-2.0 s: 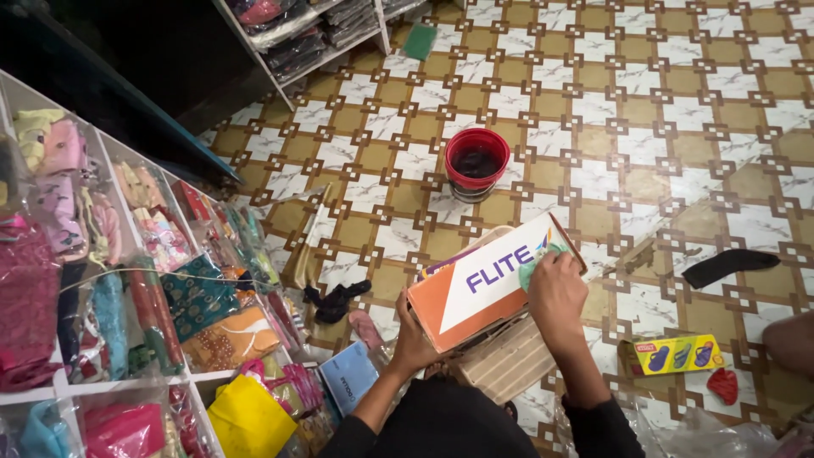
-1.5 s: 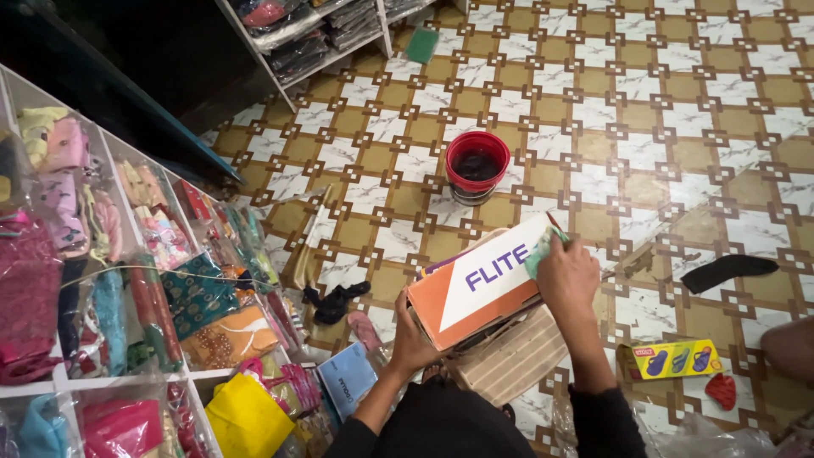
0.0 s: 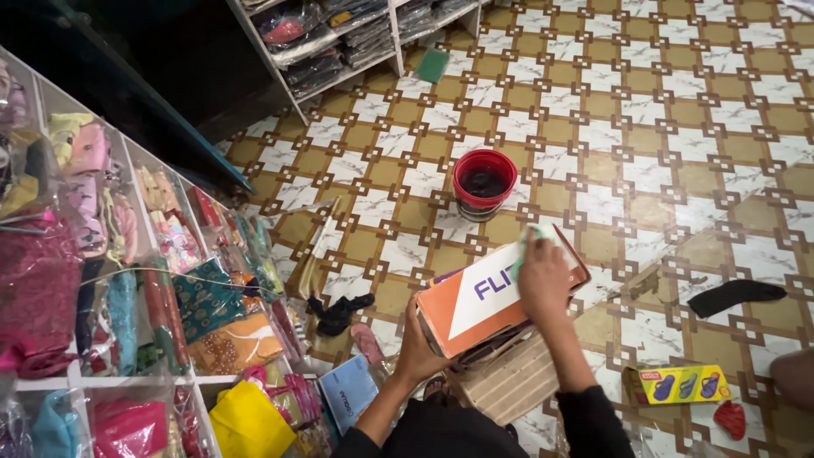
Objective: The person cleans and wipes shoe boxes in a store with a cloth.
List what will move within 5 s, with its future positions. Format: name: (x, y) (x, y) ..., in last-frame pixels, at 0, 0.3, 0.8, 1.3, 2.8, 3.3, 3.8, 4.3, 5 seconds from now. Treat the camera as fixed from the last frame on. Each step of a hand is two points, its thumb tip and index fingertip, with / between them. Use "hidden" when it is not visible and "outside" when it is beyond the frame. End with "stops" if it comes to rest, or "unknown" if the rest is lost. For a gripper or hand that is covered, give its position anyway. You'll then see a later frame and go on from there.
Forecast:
orange and white Flite shoe box: (501, 291) (507, 284) (501, 291) (499, 284) (504, 305) (489, 298) stops
light green cloth: (527, 247) (429, 310) (537, 270) (431, 322) (461, 294) (510, 260) (537, 250) (498, 297) (557, 256)
left hand: (465, 355)/(414, 293) (465, 350)/(415, 292) (467, 346)/(415, 290) (458, 348)/(421, 297) (442, 319)/(421, 285) (420, 307)/(418, 293) (416, 306)/(419, 296) (412, 308)/(411, 292) (410, 310)/(412, 292)
right hand: (529, 262)/(531, 231) (453, 326)/(430, 293) (536, 283)/(537, 255) (450, 340)/(437, 310) (480, 316)/(470, 296) (504, 283)/(500, 260) (520, 273)/(520, 248) (488, 316)/(484, 292) (537, 283)/(542, 251)

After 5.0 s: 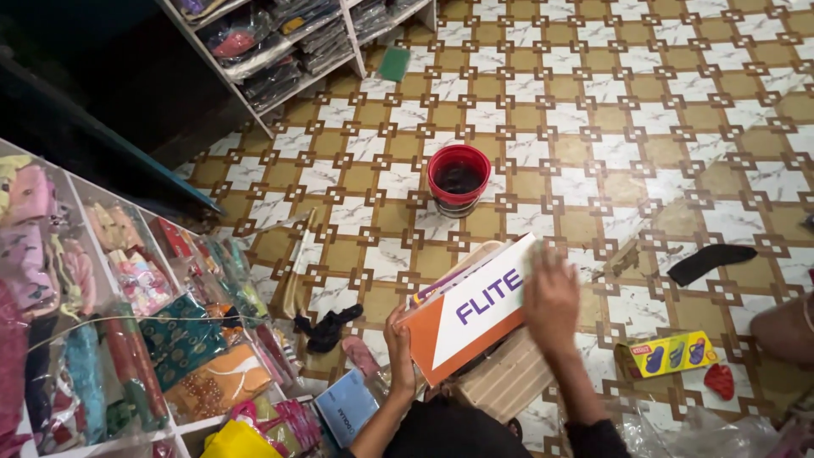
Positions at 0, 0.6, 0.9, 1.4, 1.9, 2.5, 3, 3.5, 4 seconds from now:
orange and white Flite shoe box: (478, 309) (481, 306) (478, 301) (475, 303) (473, 306) (505, 292) (530, 313) (529, 322) (519, 325)
light green cloth: (539, 254) (515, 245) (440, 290) (531, 242) (471, 268) (608, 285) (580, 352) (543, 354) (565, 309)
left hand: (400, 326)/(401, 306) (396, 323)/(403, 307) (389, 323)/(402, 306) (401, 321)/(397, 306) (403, 323)/(397, 308) (417, 312)/(408, 287) (438, 269)/(461, 270) (507, 375)/(476, 292) (523, 382)/(497, 299)
right hand: (523, 283)/(524, 251) (499, 273)/(497, 245) (444, 320)/(432, 292) (510, 272)/(516, 242) (463, 301)/(467, 267) (610, 273)/(597, 258) (558, 370)/(579, 329) (520, 371)/(541, 327) (551, 318)/(556, 278)

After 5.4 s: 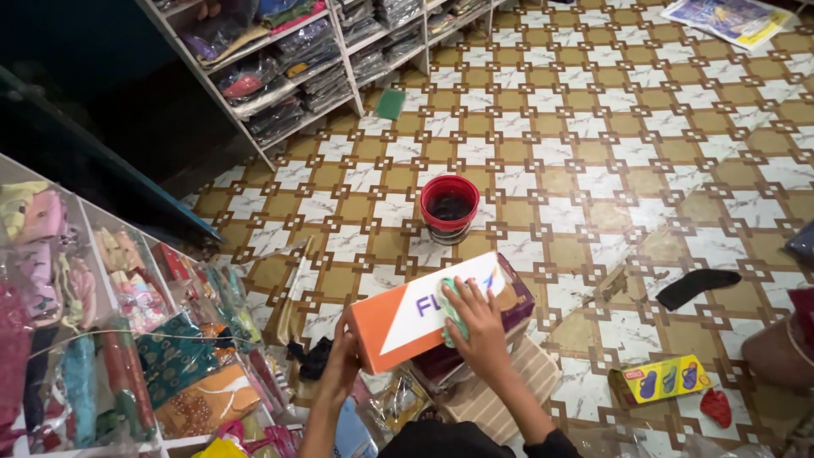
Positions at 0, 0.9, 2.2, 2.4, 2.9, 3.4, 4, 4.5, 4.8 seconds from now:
orange and white Flite shoe box: (432, 312) (420, 315) (450, 323) (447, 322) (452, 309) (457, 311) (467, 309) (482, 324) (485, 332)
light green cloth: (453, 309) (458, 269) (363, 361) (393, 347) (522, 337) (510, 333) (502, 337) (526, 355) (542, 367)
left hand: (351, 334)/(354, 313) (353, 336)/(345, 323) (352, 339)/(381, 342) (348, 334)/(390, 337) (390, 368)/(365, 316) (414, 389)/(388, 317) (438, 357)/(395, 306) (473, 399)/(477, 380) (475, 440)/(492, 418)
right hand: (446, 317)/(445, 287) (447, 294)/(448, 264) (368, 378)/(347, 361) (404, 370)/(387, 352) (528, 326)/(520, 309) (525, 313)/(530, 306) (497, 321)/(513, 313) (525, 340)/(510, 331) (549, 369)/(548, 356)

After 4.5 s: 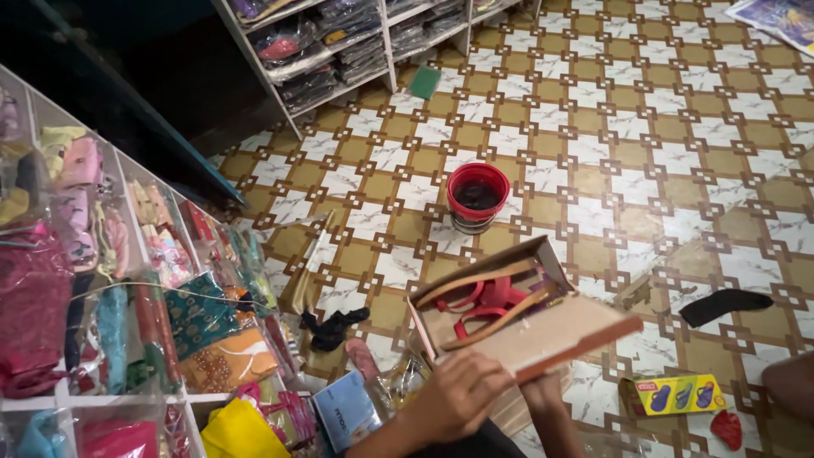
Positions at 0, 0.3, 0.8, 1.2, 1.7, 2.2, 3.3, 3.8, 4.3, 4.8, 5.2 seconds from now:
orange and white Flite shoe box: (509, 318) (511, 326) (507, 328) (507, 328) (511, 336) (514, 332) (515, 333) (515, 333) (514, 336) (520, 336) (495, 317)
light green cloth: (550, 355) (565, 368) (592, 392) (593, 396) (591, 392) (591, 392) (612, 391) (614, 392) (614, 392) (613, 390) (567, 350)
left hand: (498, 392)/(506, 375) (495, 433)/(516, 413) (492, 441)/(515, 430) (497, 453)/(513, 432) (461, 316)/(457, 289) (454, 282)/(454, 274) (444, 268)/(457, 260) (450, 271)/(455, 261) (440, 280)/(449, 278) (446, 297)/(450, 293) (410, 295)/(421, 287)
right hand: (547, 338)/(531, 328) (570, 371)/(569, 357) (596, 375)/(613, 359) (596, 376)/(608, 362) (596, 375)/(611, 362) (603, 372)/(614, 354) (599, 373)/(637, 353) (594, 380)/(611, 360) (587, 389)/(615, 360) (589, 378)/(629, 356) (557, 347)/(590, 318)

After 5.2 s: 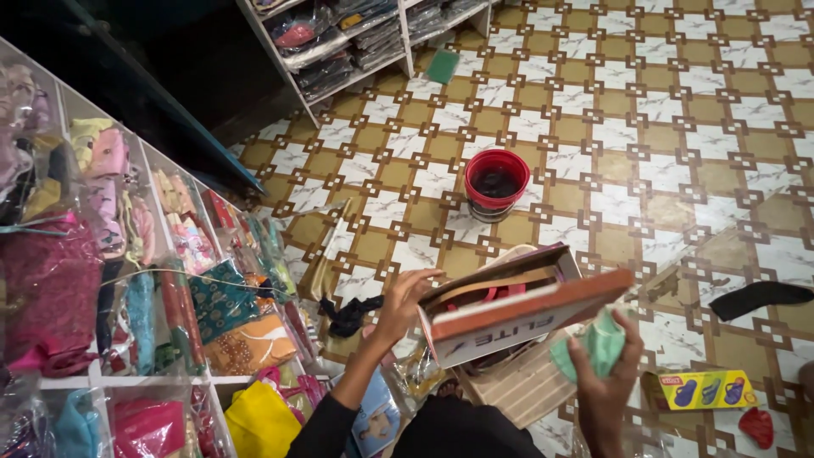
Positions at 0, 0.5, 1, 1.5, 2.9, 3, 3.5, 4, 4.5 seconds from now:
orange and white Flite shoe box: (515, 309) (514, 316) (504, 311) (492, 315) (490, 306) (496, 304) (487, 295) stops
light green cloth: (590, 346) (561, 311) (463, 294) (579, 273) (562, 282) (559, 294) (536, 309) (492, 335) (456, 335)
left hand: (428, 284)/(439, 276) (448, 309)/(443, 300) (441, 304)/(438, 287) (435, 302)/(435, 292) (419, 294)/(430, 284) (418, 293)/(428, 283) (406, 288)/(413, 275) (399, 293)/(408, 285) (394, 294)/(404, 283)
right hand: (580, 342)/(616, 314) (535, 315)/(566, 286) (460, 319)/(453, 290) (555, 279)/(566, 247) (556, 291)/(570, 267) (546, 304)/(557, 284) (532, 327)/(534, 303) (495, 362)/(488, 336) (459, 351)/(444, 335)

